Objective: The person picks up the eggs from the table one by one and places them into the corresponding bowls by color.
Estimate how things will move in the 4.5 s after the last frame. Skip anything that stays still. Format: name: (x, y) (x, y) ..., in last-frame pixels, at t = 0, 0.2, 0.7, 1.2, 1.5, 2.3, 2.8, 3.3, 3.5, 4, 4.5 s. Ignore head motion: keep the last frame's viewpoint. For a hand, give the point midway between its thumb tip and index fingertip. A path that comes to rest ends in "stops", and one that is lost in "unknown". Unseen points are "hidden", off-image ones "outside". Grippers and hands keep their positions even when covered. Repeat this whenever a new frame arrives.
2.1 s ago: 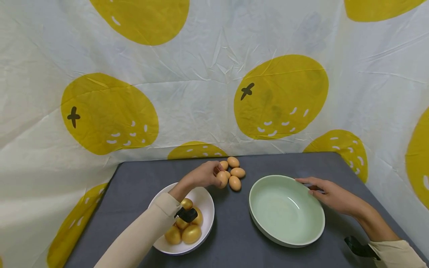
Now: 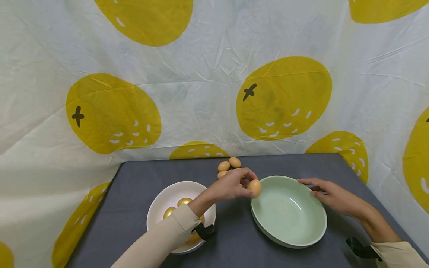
brown egg: (254, 188) (259, 193) (264, 197) (267, 201) (270, 204) (272, 208) (280, 215) stops
left hand: (261, 190) (265, 191) (271, 195) (277, 203) (280, 206) (282, 214) (278, 197) (259, 176) (251, 171) (237, 166) (231, 168)

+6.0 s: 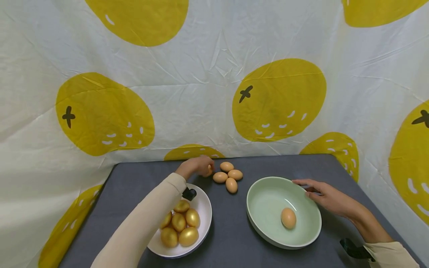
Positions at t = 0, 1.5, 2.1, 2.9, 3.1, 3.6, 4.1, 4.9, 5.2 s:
brown egg: (208, 169) (207, 170) (210, 170) (227, 177) (233, 179) (242, 184) (250, 188) (261, 200) (265, 207)
left hand: (216, 171) (213, 169) (218, 170) (235, 176) (239, 180) (249, 185) (258, 189) (269, 203) (272, 208)

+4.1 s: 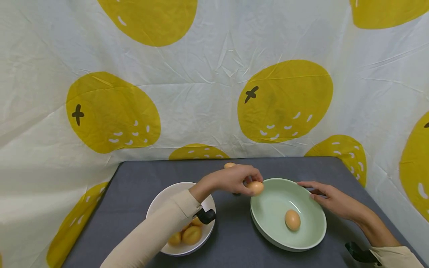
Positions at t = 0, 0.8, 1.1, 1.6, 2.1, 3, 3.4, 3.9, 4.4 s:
brown egg: (255, 188) (266, 201) (270, 207) (272, 212) (273, 217) (272, 222) stops
left hand: (262, 189) (273, 204) (277, 209) (278, 215) (281, 220) (274, 198) (261, 181) (246, 170) (238, 170)

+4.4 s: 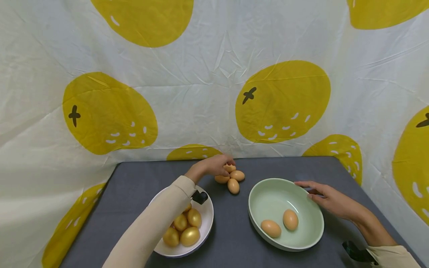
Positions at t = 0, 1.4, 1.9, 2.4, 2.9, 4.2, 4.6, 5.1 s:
brown egg: (229, 167) (229, 168) (228, 168) (223, 169) (212, 174) (208, 172) (209, 173) (215, 172)
left hand: (236, 171) (235, 169) (236, 170) (232, 170) (221, 171) (214, 171) (216, 172) (221, 170)

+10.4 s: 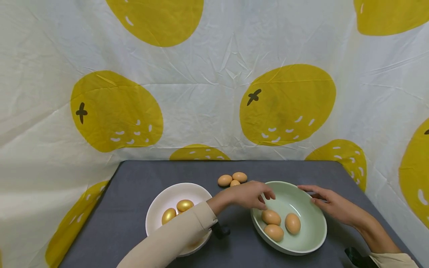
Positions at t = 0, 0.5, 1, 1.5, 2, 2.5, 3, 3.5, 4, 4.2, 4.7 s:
left hand: (275, 205) (252, 183) (239, 177) (236, 179) (231, 182) (228, 185) (228, 185) (227, 184) (226, 182) (227, 180) (231, 177)

